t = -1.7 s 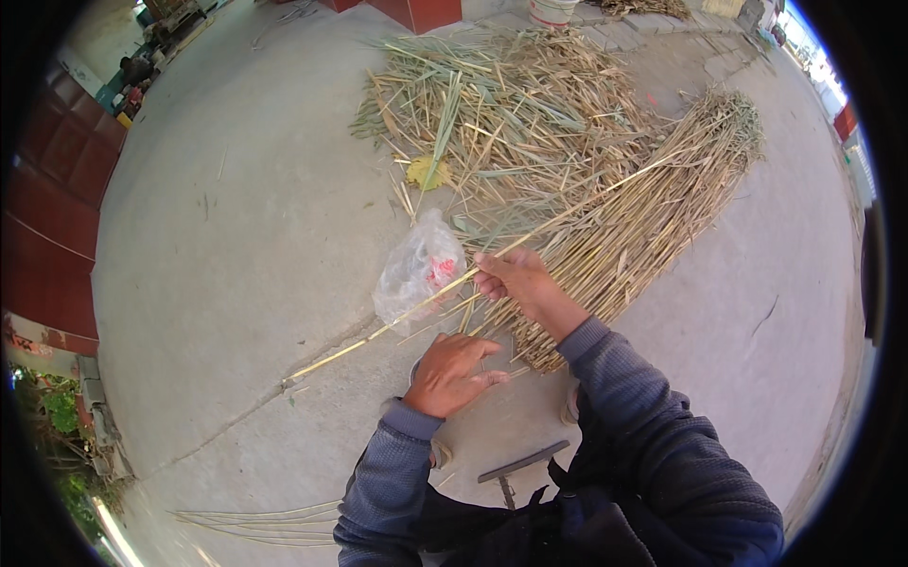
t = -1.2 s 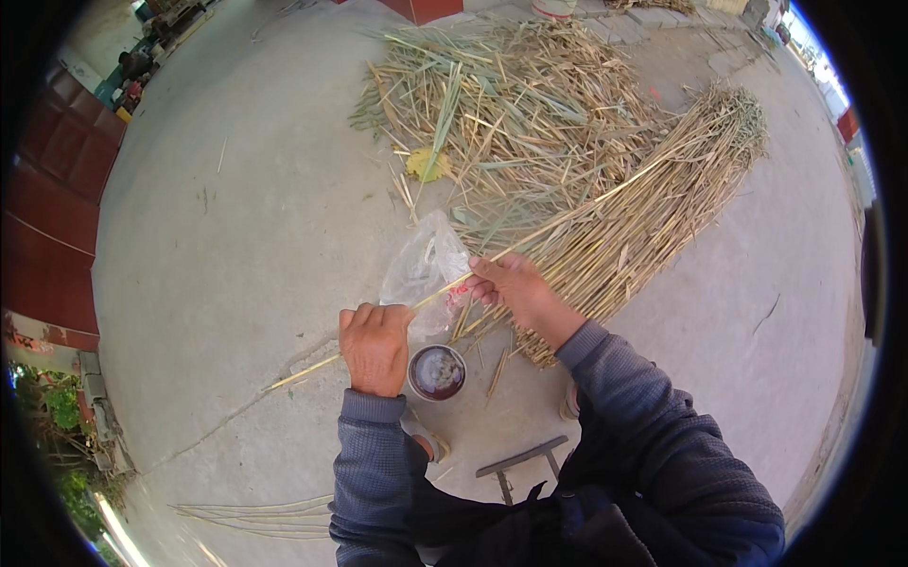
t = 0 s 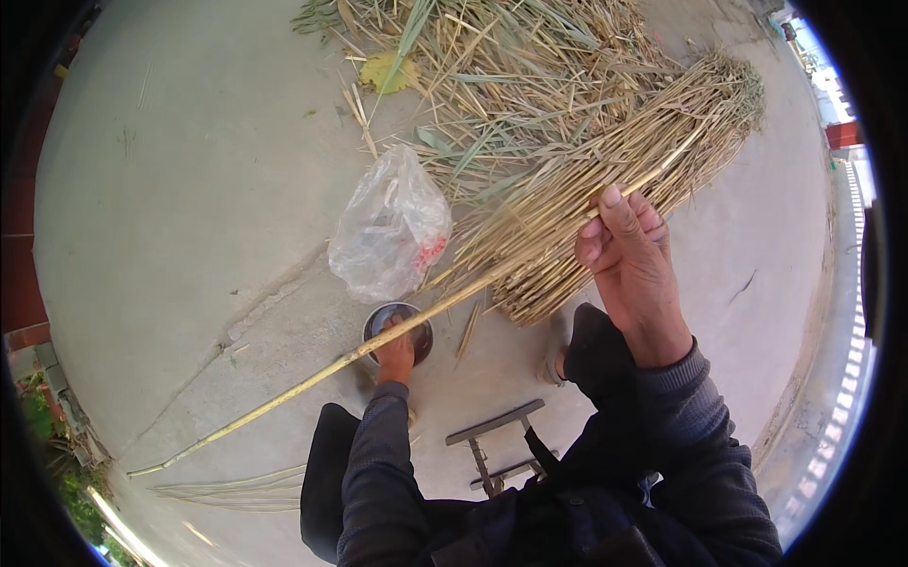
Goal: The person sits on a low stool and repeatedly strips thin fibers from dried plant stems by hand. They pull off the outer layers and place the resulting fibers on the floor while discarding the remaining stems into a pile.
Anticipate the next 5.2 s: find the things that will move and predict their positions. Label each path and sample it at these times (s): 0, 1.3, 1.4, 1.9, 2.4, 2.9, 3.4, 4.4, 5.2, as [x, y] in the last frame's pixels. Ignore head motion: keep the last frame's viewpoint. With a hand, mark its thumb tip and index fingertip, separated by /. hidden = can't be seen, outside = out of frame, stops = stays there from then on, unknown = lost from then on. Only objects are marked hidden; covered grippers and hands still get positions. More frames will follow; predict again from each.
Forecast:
long reed stem with green leaves: [490, 276] [616, 187] [628, 174] [561, 209] [469, 246] [466, 240] [478, 236] [465, 221] [431, 264]
clear plastic bag with red print: [390, 227] [656, 185] [712, 213] hidden hidden hidden hidden hidden hidden
left hand: [409, 339]/[399, 327] [587, 259]/[583, 248] [607, 290]/[608, 269] [448, 343]/[441, 336] [400, 303]/[388, 289] [381, 302]/[366, 288] [291, 261]/[256, 248] [347, 304]/[334, 301] [411, 287]/[398, 282]
right hand: [613, 189]/[594, 202] [597, 187]/[572, 196] [593, 181]/[566, 189] [538, 197]/[523, 196] [457, 259]/[443, 252] [491, 224]/[480, 220] [494, 221]/[483, 218] [528, 185]/[517, 187] [459, 248]/[447, 243]

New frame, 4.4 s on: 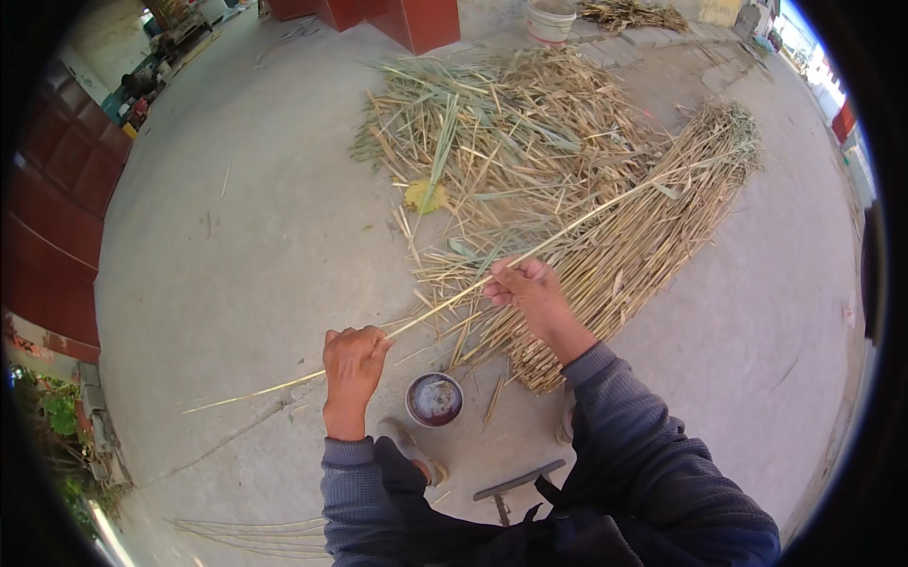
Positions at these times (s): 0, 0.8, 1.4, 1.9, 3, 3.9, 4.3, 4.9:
long reed stem with green leaves: [461, 293] [442, 320] [443, 319] [445, 319] [434, 316] stops
left hand: [392, 346]/[384, 343] [430, 333]/[423, 331] [439, 329]/[435, 323] [428, 334]/[423, 329] [438, 323]/[429, 317] [343, 300]/[344, 302] [393, 316]/[386, 310] [389, 308]/[372, 306]
right hand: [495, 268]/[491, 271] [458, 308]/[453, 308] [456, 311]/[449, 303] [481, 285]/[476, 286] [456, 293]/[460, 300] [477, 280]/[474, 282] [482, 273]/[480, 274] [470, 285]/[466, 283]

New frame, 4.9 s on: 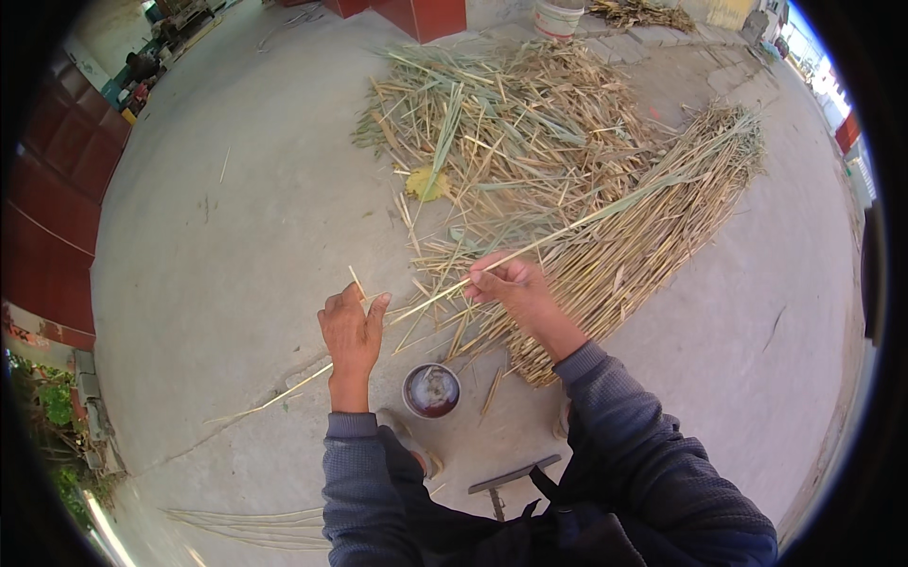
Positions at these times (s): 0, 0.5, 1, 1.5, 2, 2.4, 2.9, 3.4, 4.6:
long reed stem with green leaves: [433, 299] [422, 312] [423, 318] [421, 320] [406, 322] [403, 327] [396, 317] [399, 325] [393, 347]
left hand: [389, 296]/[372, 294] [421, 314]/[413, 314] [439, 313]/[434, 310] [433, 308]/[434, 306] [399, 310]/[399, 311] [360, 296]/[342, 285] [403, 319]/[396, 317] [429, 301]/[422, 298] [419, 304]/[419, 308]
right hand: [474, 274]/[469, 272] [467, 278]/[462, 279] [463, 281]/[462, 281] [455, 291]/[456, 291] [466, 279]/[464, 283] [463, 283]/[464, 287] [479, 270]/[477, 268] [469, 283]/[468, 280] [456, 300]/[454, 298]

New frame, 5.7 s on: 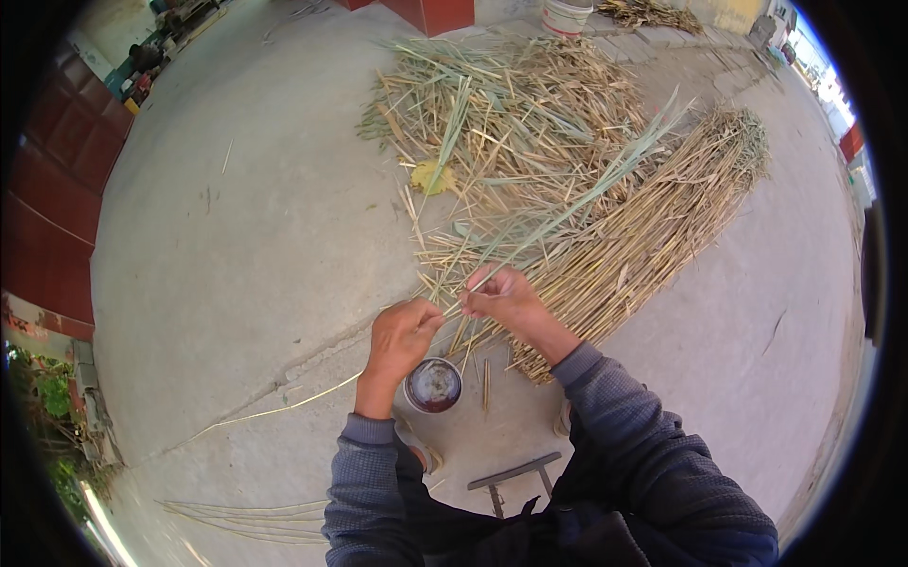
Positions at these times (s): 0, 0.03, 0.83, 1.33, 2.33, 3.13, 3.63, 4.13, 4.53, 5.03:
long reed stem with green leaves: [383, 359] [382, 359] [318, 396] [231, 450] [251, 525] stops
long dried yellow reed stem: hidden hidden hidden hidden hidden hidden [630, 269] [626, 262] [597, 226] [572, 252]
left hand: [438, 321]/[432, 317] [438, 321]/[433, 317] [415, 344]/[408, 340] [329, 373]/[320, 375] [316, 493]/[303, 481] [444, 412]/[431, 387] [448, 416]/[439, 389] [445, 419]/[437, 392] [422, 352]/[404, 324] [414, 350]/[405, 349]
right hand: [463, 296]/[469, 288] [463, 297]/[469, 288] [541, 219]/[557, 204] [498, 282]/[501, 257] [512, 370]/[514, 352] [560, 309]/[566, 307] [576, 306]/[579, 312] [573, 303]/[570, 314] [509, 260]/[507, 266] [508, 277]/[504, 281]

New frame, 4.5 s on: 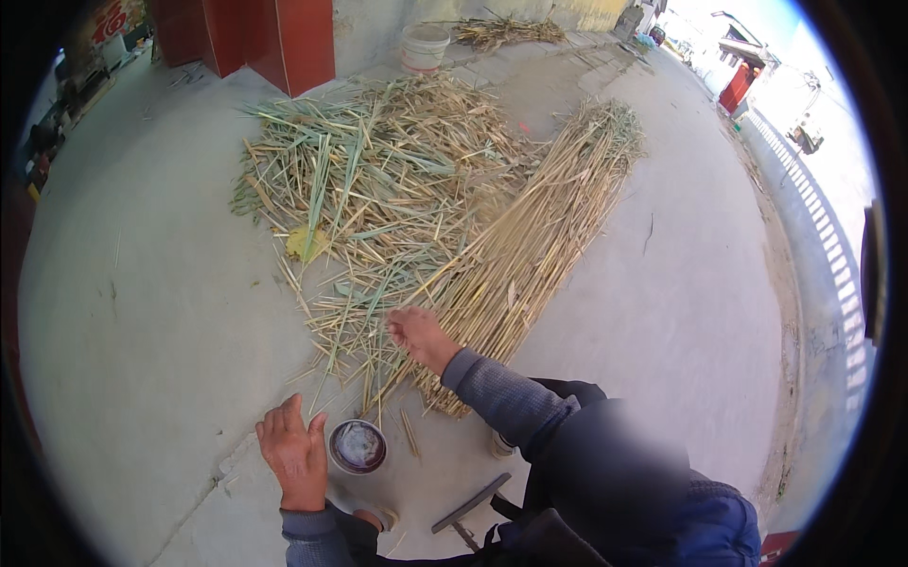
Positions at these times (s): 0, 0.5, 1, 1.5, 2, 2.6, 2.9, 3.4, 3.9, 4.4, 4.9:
long dried yellow reed stem: [468, 255] [440, 290] [417, 294] [410, 303] [375, 321] [366, 334] [372, 345] [349, 333] [342, 354] [358, 349] [348, 335]
left hand: [325, 421]/[299, 399] [315, 421]/[306, 423] [318, 393]/[311, 379] [198, 396]/[189, 401] [275, 408]/[266, 412] [303, 393]/[292, 391] [243, 379]/[222, 381] [235, 420]/[226, 423] [313, 392]/[306, 383] [271, 381]/[259, 382] [255, 415]/[249, 418]
right hand: [389, 311]/[390, 317] [387, 330]/[385, 334] [370, 316]/[377, 333] [368, 320]/[375, 337] [366, 318]/[367, 331] [355, 336]/[351, 342] [353, 350]/[350, 359] [392, 296]/[388, 305] [368, 314]/[372, 329] [370, 319]/[376, 335] [382, 300]/[382, 310]

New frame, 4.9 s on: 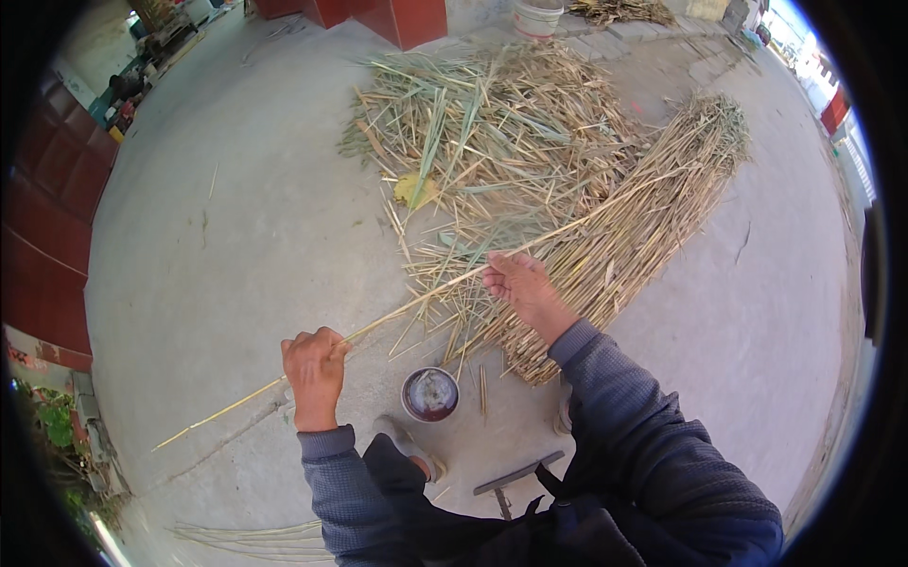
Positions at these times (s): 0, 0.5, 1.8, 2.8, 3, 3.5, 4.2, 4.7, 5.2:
long dried yellow reed stem: [454, 282] [452, 293] [456, 285] [454, 291] [456, 297] [445, 302] [437, 312] stops
left hand: [344, 346]/[336, 349] [417, 327]/[408, 320] [400, 339]/[388, 335] [419, 327]/[413, 324] [353, 312]/[352, 314] [418, 337]/[410, 330] [423, 329]/[418, 325] [414, 329]/[409, 328] [344, 316]/[323, 308]
right hand: [493, 254]/[490, 264] [462, 274]/[461, 283] [482, 258]/[478, 264] [474, 268]/[470, 274] [473, 271]/[469, 276] [448, 294]/[447, 297] [449, 296]/[444, 294] [468, 277]/[462, 278] [450, 288]/[448, 290]

